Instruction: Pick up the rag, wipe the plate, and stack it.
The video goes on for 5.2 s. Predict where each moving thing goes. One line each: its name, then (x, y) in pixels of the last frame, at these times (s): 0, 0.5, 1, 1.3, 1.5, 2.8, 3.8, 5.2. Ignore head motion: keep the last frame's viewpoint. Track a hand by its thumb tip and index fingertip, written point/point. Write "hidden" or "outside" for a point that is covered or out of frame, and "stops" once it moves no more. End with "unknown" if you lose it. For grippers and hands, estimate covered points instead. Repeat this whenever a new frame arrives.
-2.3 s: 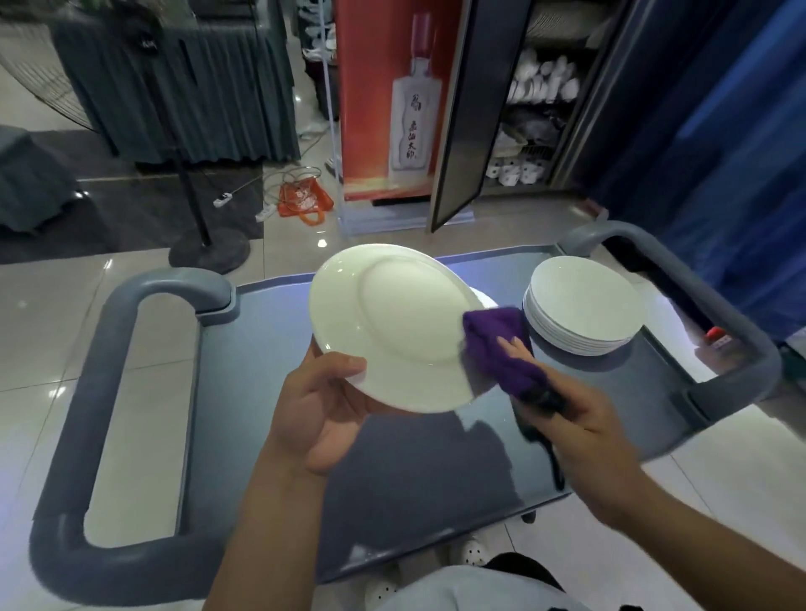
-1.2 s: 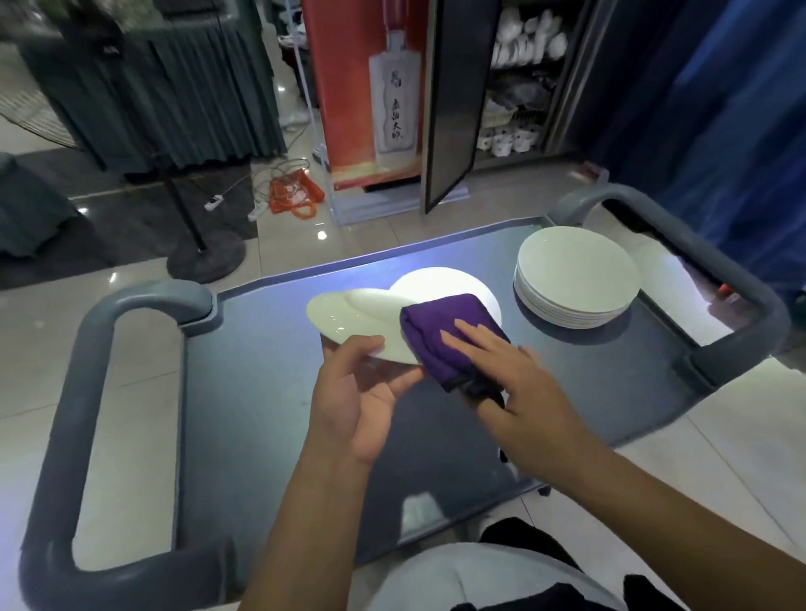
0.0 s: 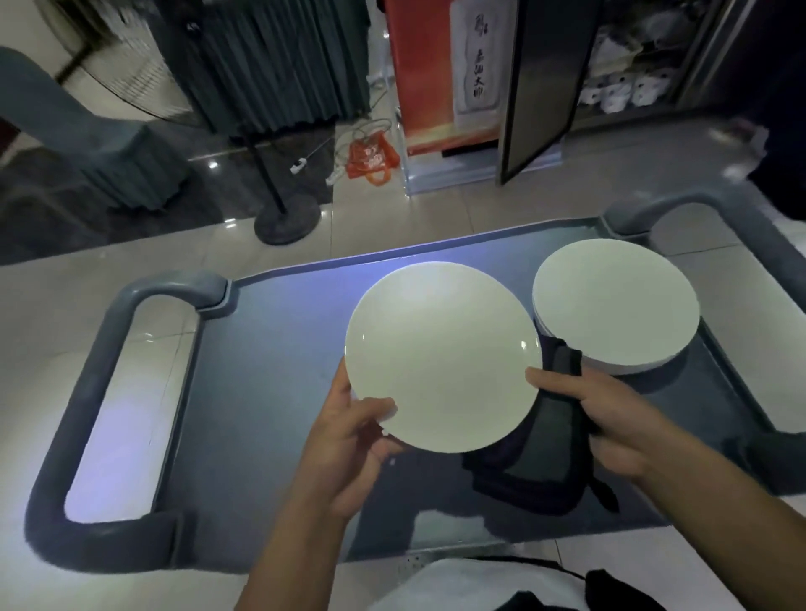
white plate: (443, 357) (450, 378) (431, 373) (484, 349) (584, 367) (458, 410) (538, 426) (628, 292)
purple and gray rag: (544, 441) (446, 309) (507, 413) (621, 334) (591, 302) (635, 430) (569, 492) (569, 492)
left hand: (399, 414)/(394, 342) (422, 439)/(399, 354) (416, 426)/(369, 356) (480, 411)/(418, 322) (582, 447)/(548, 318) (428, 457)/(434, 415) (461, 436)/(480, 393) (548, 315)/(581, 280)
right hand: (522, 376)/(509, 372) (462, 354)/(410, 311) (550, 441)/(547, 455) (620, 265)/(596, 283) (592, 233)/(568, 252) (629, 475)/(618, 433) (681, 400)/(650, 410) (695, 288)/(711, 254)

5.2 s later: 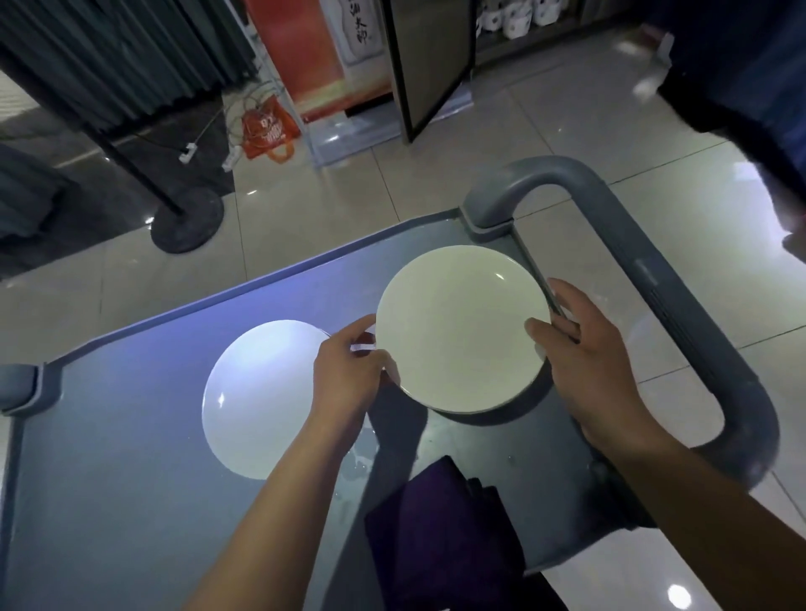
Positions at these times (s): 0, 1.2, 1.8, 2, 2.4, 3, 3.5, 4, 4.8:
white plate: (277, 398) (265, 402) (246, 373) (219, 350) (200, 364) (150, 414) (155, 455) (171, 469) (203, 454)
left hand: (383, 367)/(406, 325) (216, 445)/(213, 402) (190, 421)/(173, 375) (162, 419)/(112, 371) (157, 467)/(127, 412) (156, 508)/(141, 450) (156, 514)/(134, 481) (169, 528)/(151, 496) (196, 514)/(186, 473)
right hand: (528, 318)/(540, 274) (340, 410)/(328, 411) (325, 393)/(313, 383) (307, 373)/(290, 353) (273, 366)/(245, 332) (343, 452)/(338, 412) (458, 583)/(433, 513) (468, 551)/(449, 516) (470, 606)/(477, 596)

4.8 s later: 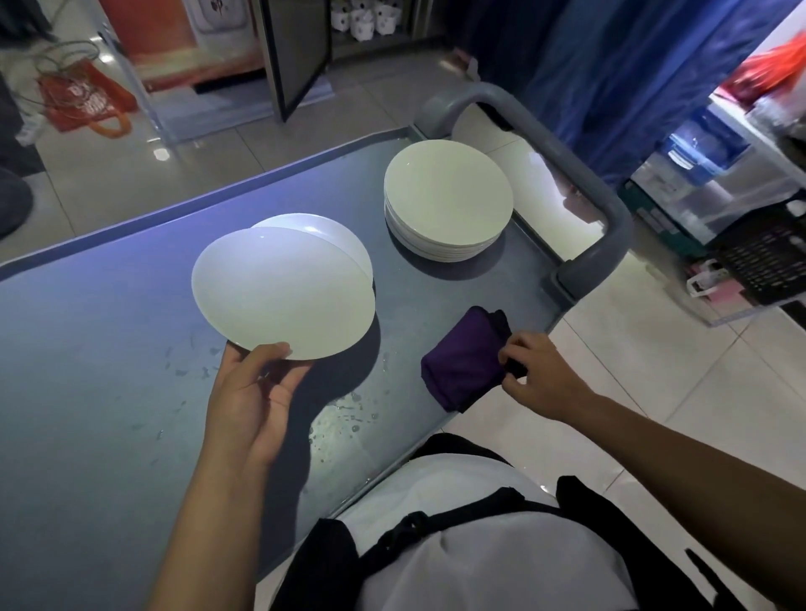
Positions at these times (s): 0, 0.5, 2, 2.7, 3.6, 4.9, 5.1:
purple and gray rag: (469, 359) (460, 357) (421, 202) (294, 363) (475, 232) (579, 218) (532, 213)
white plate: (283, 294) (285, 295) (319, 283) (261, 285) (382, 330) (415, 253) (380, 265)
left hand: (289, 348)/(269, 315) (288, 352)/(270, 319) (325, 342)/(236, 267) (179, 382)/(178, 309) (394, 423)/(297, 363) (444, 353)/(347, 262) (412, 363)/(307, 282)
right hand: (505, 376)/(506, 372) (461, 373)/(451, 335) (406, 198)/(394, 182) (274, 354)/(248, 367) (443, 238)/(428, 229) (532, 261)/(504, 230) (487, 171)/(472, 173)

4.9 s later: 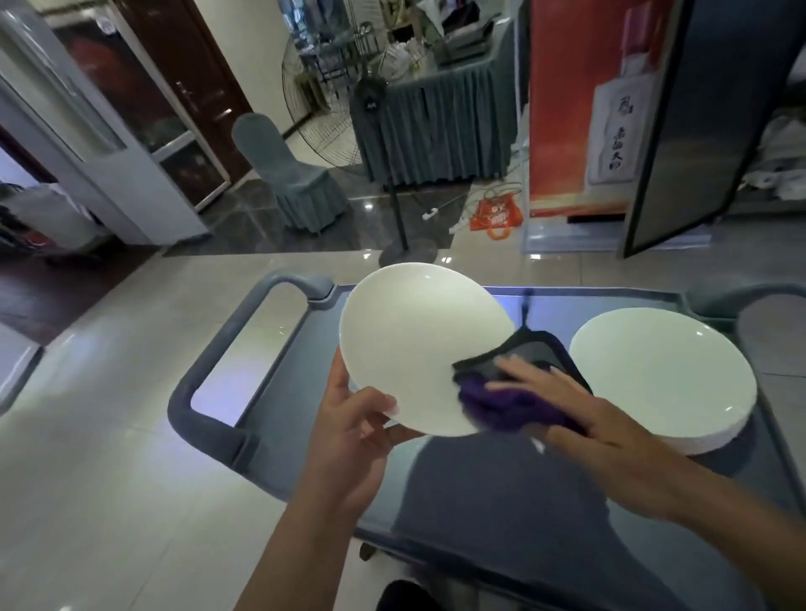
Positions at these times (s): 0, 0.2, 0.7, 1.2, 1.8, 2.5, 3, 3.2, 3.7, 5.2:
purple and gray rag: (519, 384) (586, 393) (396, 311) (467, 354) (508, 434) (451, 407) (496, 378) (501, 400) (508, 407) (373, 358)
white plate: (428, 349) (405, 343) (459, 370) (430, 377) (399, 346) (424, 364) (441, 359) (434, 366) (373, 340) (383, 336)
left hand: (395, 410)/(386, 330) (378, 402)/(361, 327) (402, 426)/(404, 340) (404, 427)/(391, 348) (366, 394)/(361, 332) (402, 388)/(419, 348) (398, 320)/(418, 317) (371, 358)/(413, 347) (361, 376)/(365, 318) (361, 328)/(396, 337)
right hand: (531, 420)/(490, 369) (595, 344)/(577, 338) (388, 366)/(357, 305) (463, 383)/(450, 338) (498, 393)/(484, 396) (439, 482)/(422, 392) (465, 371)/(496, 351) (478, 384)/(500, 364) (521, 366)/(531, 374) (363, 414)/(353, 366)

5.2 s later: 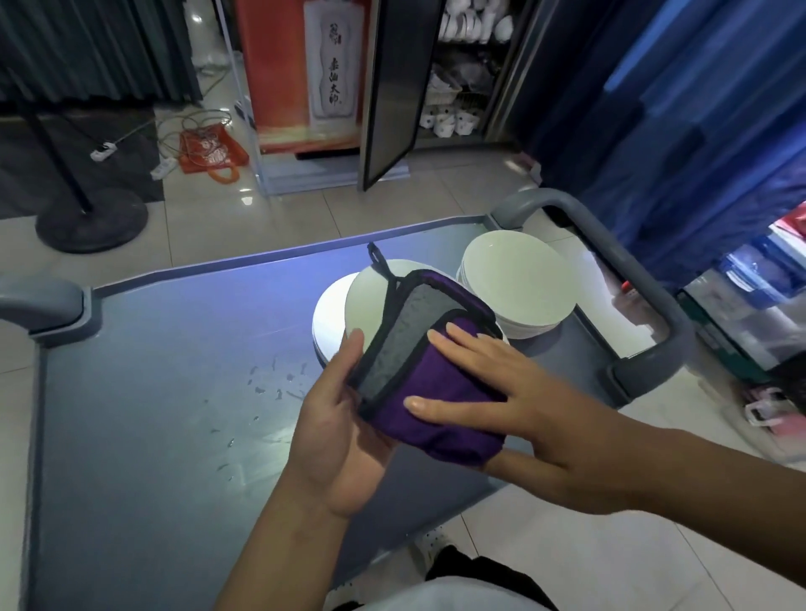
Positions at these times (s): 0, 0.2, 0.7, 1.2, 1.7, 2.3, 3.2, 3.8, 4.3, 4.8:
purple and gray rag: (428, 368) (453, 374) (569, 362) (446, 290) (461, 338) (540, 395) (516, 454) (540, 315) (431, 374) (530, 383)
white plate: (409, 334) (422, 340) (436, 362) (485, 376) (407, 310) (440, 347) (444, 383) (409, 392) (365, 388) (402, 390)
left hand: (368, 336)/(425, 328) (397, 329)/(427, 325) (399, 377)/(399, 336) (402, 345)/(435, 323) (409, 340)/(384, 277) (444, 352)/(415, 296) (467, 396)/(456, 326) (370, 453)/(376, 368) (343, 456)/(336, 361) (392, 450)/(363, 348)
right hand: (463, 442)/(408, 393) (494, 443)/(438, 400) (594, 314)/(556, 312) (499, 324)/(456, 315) (460, 337)/(455, 364) (552, 366)/(527, 372) (518, 412)/(513, 400) (519, 326)/(514, 299) (407, 448)/(378, 398) (542, 338)/(529, 332)

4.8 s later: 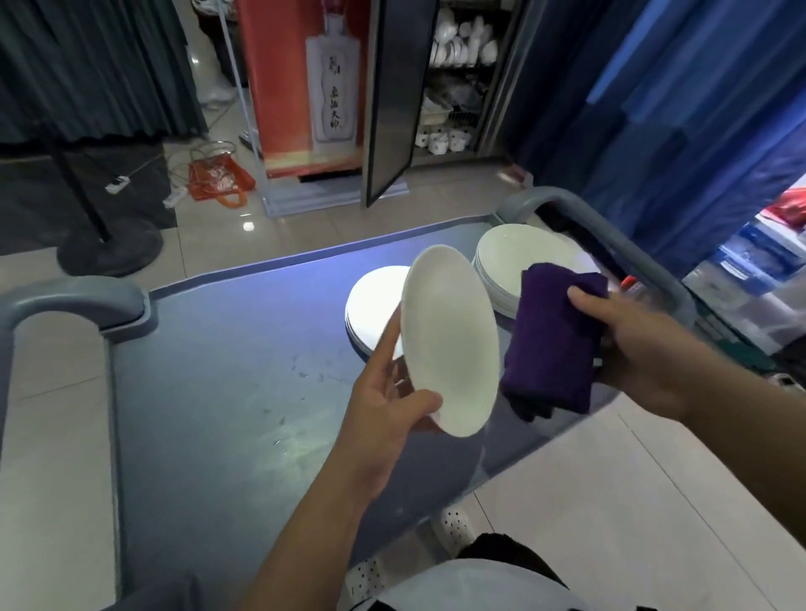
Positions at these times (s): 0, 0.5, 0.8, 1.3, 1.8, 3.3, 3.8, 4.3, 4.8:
purple and gray rag: (554, 340) (460, 310) (421, 345) (503, 424) (499, 408) (529, 390) stops
white plate: (450, 340) (464, 336) (440, 338) (402, 366) (328, 404) (577, 275) (553, 250) (551, 247) (554, 243)
left hand: (444, 393)/(414, 307) (448, 392)/(427, 294) (405, 349)/(420, 317) (379, 399)/(358, 341) (307, 439)/(305, 414) (527, 297)/(516, 271) (504, 280)/(496, 253) (534, 254)/(492, 244) (503, 273)/(470, 251)
right hand: (565, 289)/(553, 287) (454, 301)/(437, 294) (437, 398)/(396, 369) (511, 440)/(484, 424) (485, 443)/(480, 406) (623, 268)/(608, 262) (586, 262)/(595, 230) (563, 261)/(577, 239) (577, 248)/(585, 219)

